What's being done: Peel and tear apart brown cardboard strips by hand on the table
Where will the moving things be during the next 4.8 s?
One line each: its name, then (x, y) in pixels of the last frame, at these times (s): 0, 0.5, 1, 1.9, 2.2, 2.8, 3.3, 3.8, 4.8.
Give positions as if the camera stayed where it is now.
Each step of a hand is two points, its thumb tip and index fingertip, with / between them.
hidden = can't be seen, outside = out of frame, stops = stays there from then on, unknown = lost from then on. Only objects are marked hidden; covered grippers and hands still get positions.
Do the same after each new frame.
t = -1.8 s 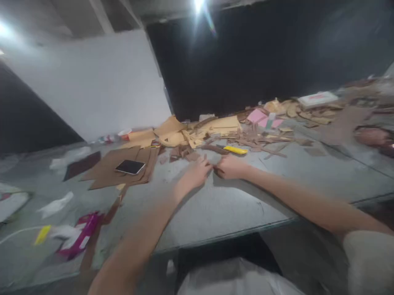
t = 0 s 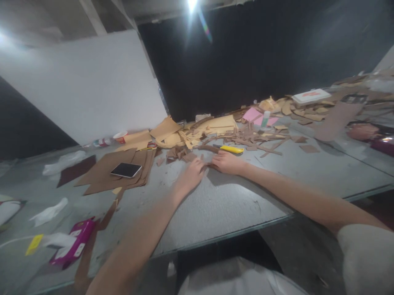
right hand: (209, 166)/(213, 167) (213, 167)/(213, 167) (212, 163)/(213, 165) (213, 163)/(216, 165) (212, 163)/(216, 164) (214, 165)/(215, 165) (213, 170)/(220, 175) (213, 156)/(214, 162) (212, 158)/(215, 164)

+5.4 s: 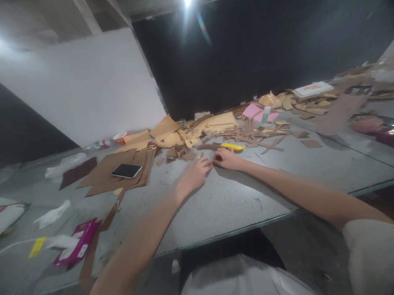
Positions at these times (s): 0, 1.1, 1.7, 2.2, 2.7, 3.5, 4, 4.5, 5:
small brown cardboard piece: (212, 162) (212, 163) (209, 165) (208, 164) (208, 162) (208, 163) (209, 162) (208, 162) (204, 162)
right hand: (213, 161)/(216, 162) (219, 165)/(221, 169) (213, 168)/(211, 168) (211, 164)/(214, 166) (209, 160)/(212, 166) (208, 162)/(213, 167) (210, 156)/(209, 159) (208, 160)/(208, 162) (211, 161)/(205, 162)

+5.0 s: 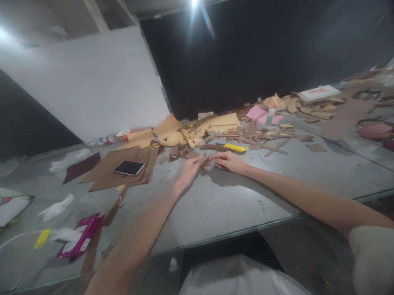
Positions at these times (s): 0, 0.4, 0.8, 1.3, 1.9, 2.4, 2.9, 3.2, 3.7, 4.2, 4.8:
long brown cardboard strip: (214, 147) (214, 147) (214, 147) (214, 147) (214, 147) (214, 147) (214, 147) (214, 147) (214, 147) (212, 146) (206, 155)
left hand: (205, 157)/(208, 163) (205, 159)/(205, 161) (204, 158)/(203, 159) (209, 161)/(208, 164) (211, 163)/(211, 166) (213, 163)/(212, 167) (213, 162)/(212, 169) (212, 163)/(212, 169) (214, 162)/(213, 167) (206, 159)/(208, 161) (202, 161)/(206, 160)
right hand: (213, 161)/(207, 162) (214, 166)/(203, 163) (217, 160)/(209, 161) (209, 164)/(211, 168) (210, 164)/(216, 169) (211, 160)/(214, 166) (211, 160)/(215, 166) (211, 161)/(214, 165) (212, 161)/(214, 164) (218, 156)/(218, 159) (216, 159)/(216, 161)

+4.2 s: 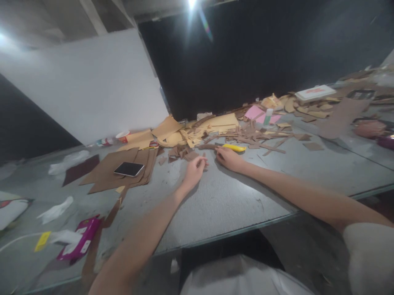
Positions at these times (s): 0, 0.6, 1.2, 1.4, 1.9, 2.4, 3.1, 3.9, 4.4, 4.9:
long brown cardboard strip: (211, 147) (205, 155) (205, 163) stops
left hand: (205, 159)/(207, 161) (202, 161)/(206, 160) (211, 166)/(212, 163) (209, 166)/(211, 162) (206, 164)/(205, 160) (207, 161)/(208, 162) (207, 160)/(210, 160) (207, 159)/(209, 158) stops

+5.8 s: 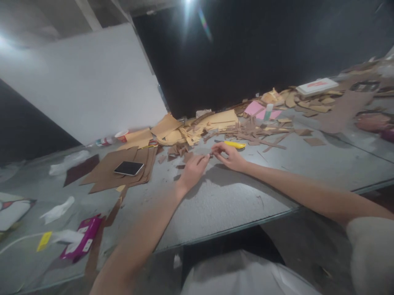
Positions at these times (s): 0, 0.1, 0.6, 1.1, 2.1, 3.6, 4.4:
long brown cardboard strip: (203, 160) (203, 161) (205, 165) (205, 166) (206, 167) (203, 162) (203, 162)
left hand: (208, 162)/(211, 158) (206, 164)/(211, 160) (211, 168)/(214, 166) (210, 169)/(214, 170) (212, 170)/(216, 167) (208, 165)/(208, 160) (208, 165)/(209, 159)
right hand: (214, 154)/(212, 150) (214, 153)/(213, 153) (212, 161)/(215, 165) (214, 165)/(215, 167) (214, 168)/(214, 167) (213, 165)/(209, 163) (210, 161)/(209, 162)

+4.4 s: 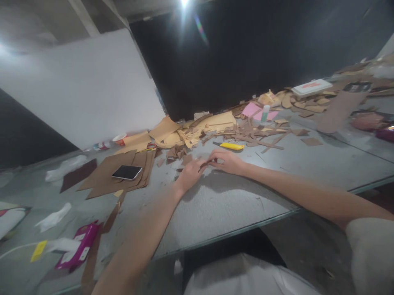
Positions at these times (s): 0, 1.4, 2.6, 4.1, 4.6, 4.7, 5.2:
left hand: (206, 168)/(208, 162) (205, 165)/(204, 160) (201, 158)/(199, 156) (207, 165)/(207, 162) stops
right hand: (209, 163)/(207, 164) (209, 158)/(210, 160) (210, 159)/(202, 156) (209, 160)/(207, 161) (208, 157)/(210, 162) (208, 157)/(210, 159) (209, 162)/(208, 164)

